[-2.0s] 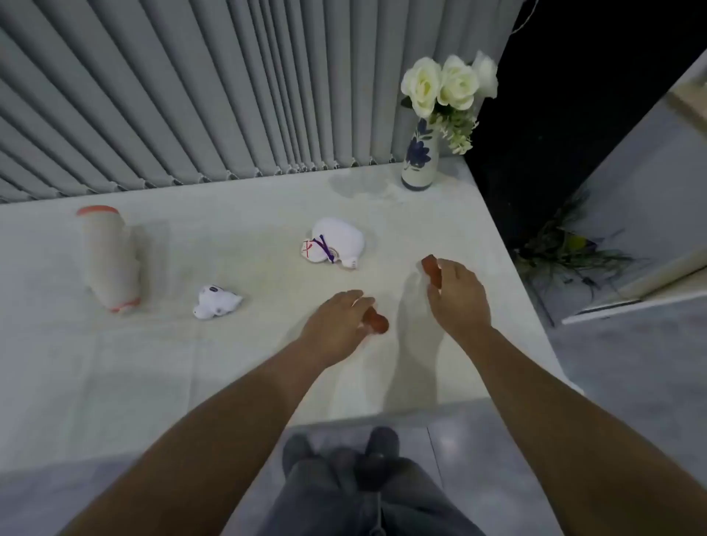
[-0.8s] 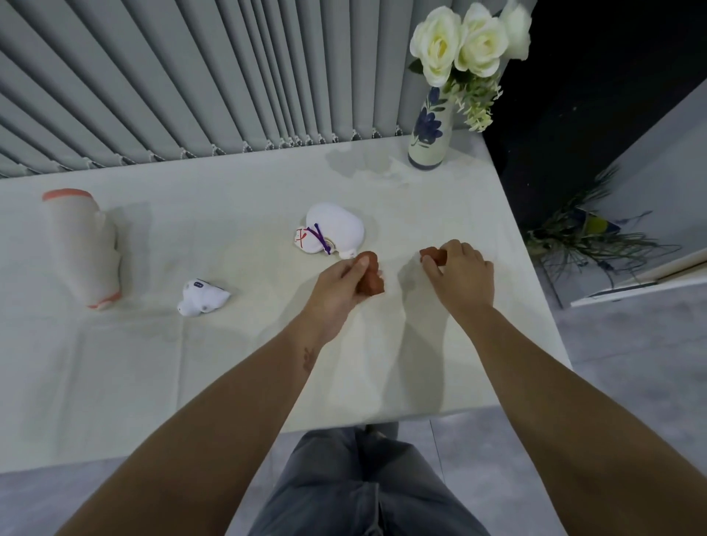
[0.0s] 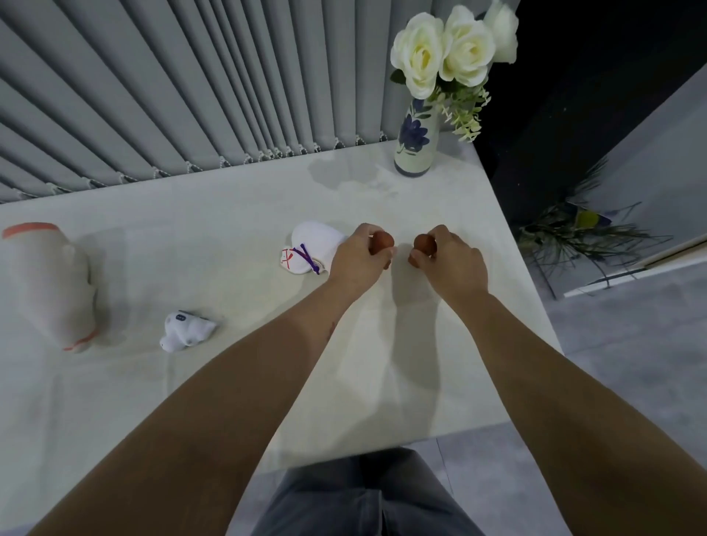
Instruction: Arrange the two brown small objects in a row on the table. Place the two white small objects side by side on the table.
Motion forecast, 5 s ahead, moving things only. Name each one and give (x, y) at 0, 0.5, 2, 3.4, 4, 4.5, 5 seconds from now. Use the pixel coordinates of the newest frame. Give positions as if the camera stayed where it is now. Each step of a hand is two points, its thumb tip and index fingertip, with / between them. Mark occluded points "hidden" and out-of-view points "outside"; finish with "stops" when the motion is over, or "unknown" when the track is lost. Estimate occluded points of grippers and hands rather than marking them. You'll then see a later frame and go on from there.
small white ceramic cat: (186, 330) (186, 330) (186, 330) (213, 285) (243, 281) (272, 254) (274, 258)
larger white ceramic cat with purple ribbon: (313, 249) (313, 249) (313, 249) (310, 222) (314, 235) (322, 242) (325, 241)
left hand: (392, 248)/(384, 240) (388, 253)/(390, 234) (366, 252)/(365, 226) (219, 291)/(217, 288) (248, 275)/(253, 280) (277, 259)/(260, 256) (265, 263)/(259, 248)
right hand: (417, 251)/(432, 247) (418, 251)/(430, 234) (404, 245)/(415, 221) (330, 241)/(319, 213) (324, 251)/(330, 226) (341, 252)/(331, 228) (348, 250)/(334, 224)

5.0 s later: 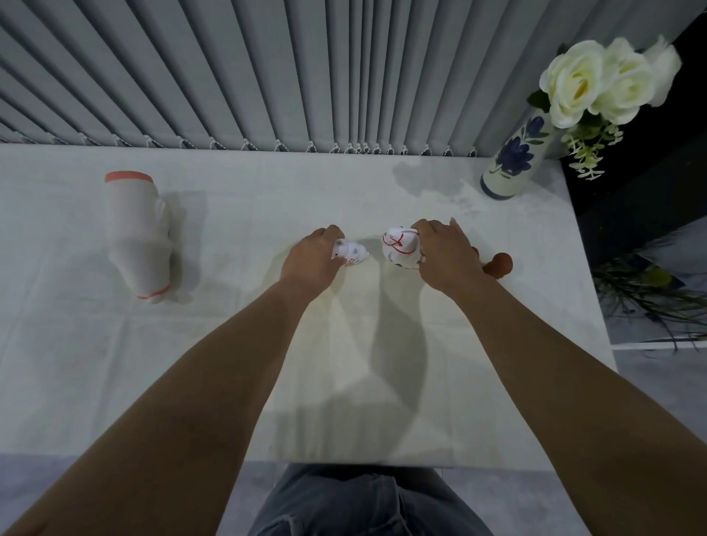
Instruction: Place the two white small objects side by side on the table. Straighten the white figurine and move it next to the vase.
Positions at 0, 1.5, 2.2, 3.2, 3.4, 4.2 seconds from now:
tall white kimono doll figurine: (139, 234) (139, 234) (139, 234) (149, 224) (156, 221) (179, 230)
left hand: (343, 255)/(339, 239) (311, 275)/(300, 244) (90, 278)/(85, 238) (147, 259)/(124, 198) (160, 253)/(132, 197) (178, 258)/(175, 225)
right hand: (426, 260)/(417, 231) (383, 252)/(392, 218) (151, 287)/(184, 247) (151, 263)/(185, 236) (142, 243)/(176, 226) (140, 187)/(192, 203)

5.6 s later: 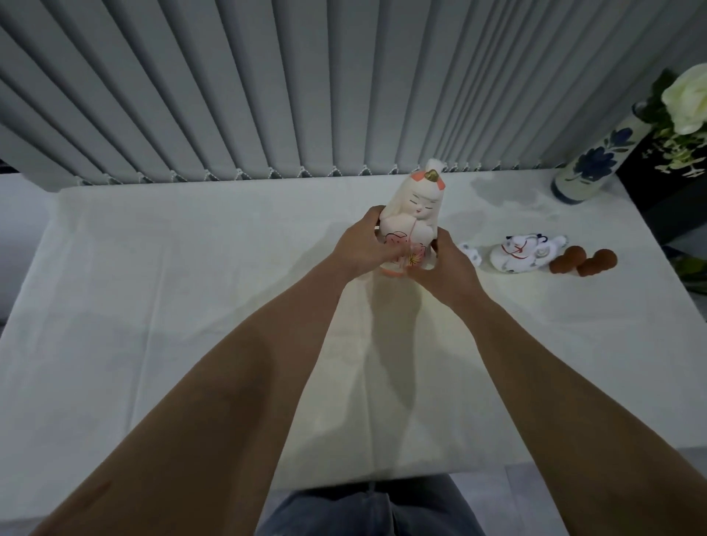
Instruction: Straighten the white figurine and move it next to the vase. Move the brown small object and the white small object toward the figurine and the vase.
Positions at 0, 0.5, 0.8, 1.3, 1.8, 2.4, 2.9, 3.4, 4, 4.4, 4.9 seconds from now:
small brown figurine: (568, 261) (568, 261) (568, 261) (568, 261) (568, 261) (568, 261) (568, 261) (568, 261) (568, 261) (571, 255) (569, 214)
small brown figurine: (597, 263) (597, 263) (597, 263) (597, 263) (597, 263) (597, 263) (597, 263) (597, 263) (597, 263) (598, 261) (593, 219)
tall white kimono doll figurine: (411, 221) (419, 219) (417, 219) (419, 212) (467, 162) (544, 151) (544, 135) stops
left hand: (419, 248)/(395, 217) (430, 246)/(404, 213) (425, 249)/(400, 210) (423, 241)/(401, 205) (468, 192)/(449, 158) (544, 173)/(525, 146) (544, 157)/(520, 140) (544, 168)/(514, 152) (578, 266)/(575, 245) (580, 259)/(574, 243) (571, 218)/(570, 199)
right hand: (400, 263)/(419, 236) (411, 261)/(431, 242) (411, 259)/(431, 240) (417, 255)/(434, 226) (463, 201)/(480, 185) (537, 183)/(551, 171) (535, 175)/(555, 160) (561, 186)/(569, 173) (608, 259)/(604, 238) (613, 262)/(601, 247) (603, 221)/(600, 207)

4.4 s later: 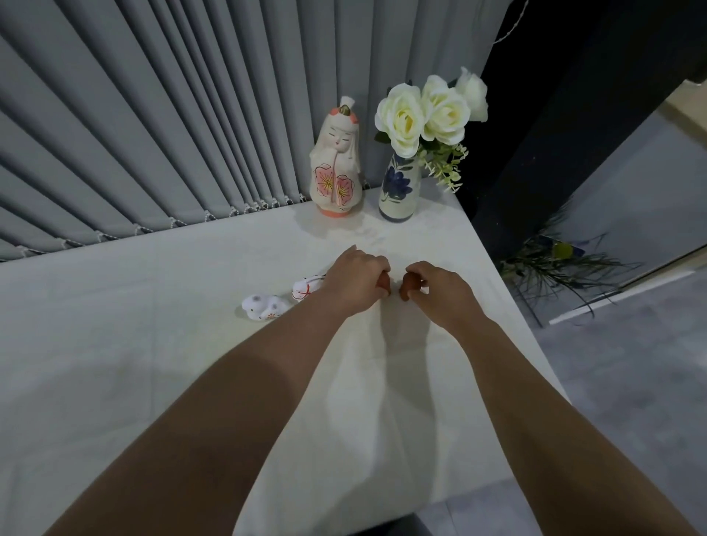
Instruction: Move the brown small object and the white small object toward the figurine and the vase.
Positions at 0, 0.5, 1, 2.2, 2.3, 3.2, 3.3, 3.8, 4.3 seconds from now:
small brown figurine: (383, 283) (380, 239) stops
small brown figurine: (410, 285) (407, 239) stops
small white ceramic cat: (265, 307) (265, 307) (265, 307) (265, 307) (265, 307) (265, 245) (270, 230) (276, 224) (280, 216)
larger white ceramic cat with purple ribbon: (309, 288) (309, 288) (309, 288) (309, 288) (309, 288) (312, 243) (309, 231) stops
left hand: (386, 289)/(384, 270) (378, 244)/(379, 223) (381, 243)/(384, 222) (277, 291)/(267, 272) (272, 306)/(261, 280) (254, 253)/(263, 239) (259, 238)/(266, 225) (269, 228)/(274, 216) (273, 218)/(279, 204)
right hand: (416, 286)/(409, 271) (410, 242)/(410, 226) (411, 238)/(410, 224) (331, 306)/(326, 259) (333, 304)/(326, 265) (325, 260)/(333, 237) (323, 247)/(332, 225) (327, 240)/(330, 216) (336, 242)/(331, 219)

